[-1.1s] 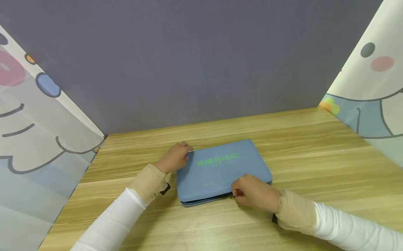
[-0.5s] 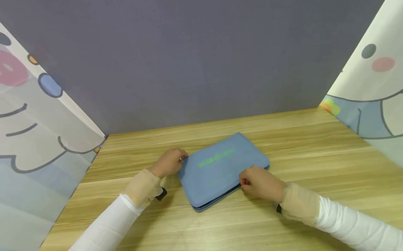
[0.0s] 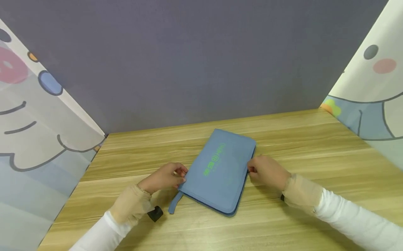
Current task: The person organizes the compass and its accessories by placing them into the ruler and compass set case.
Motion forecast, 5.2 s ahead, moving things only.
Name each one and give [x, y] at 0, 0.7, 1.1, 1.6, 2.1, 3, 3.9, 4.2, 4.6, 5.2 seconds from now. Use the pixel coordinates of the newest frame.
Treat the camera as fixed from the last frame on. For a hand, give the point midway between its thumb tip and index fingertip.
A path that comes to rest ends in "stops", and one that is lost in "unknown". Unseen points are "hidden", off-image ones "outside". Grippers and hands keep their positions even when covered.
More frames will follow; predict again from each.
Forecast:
left hand: [185, 179] [196, 192] [199, 192] [208, 177] [212, 181] unknown
right hand: [255, 177] [252, 162] [252, 160] [252, 160] [254, 161] [265, 180] [265, 203] [255, 209] [234, 214] [210, 216]

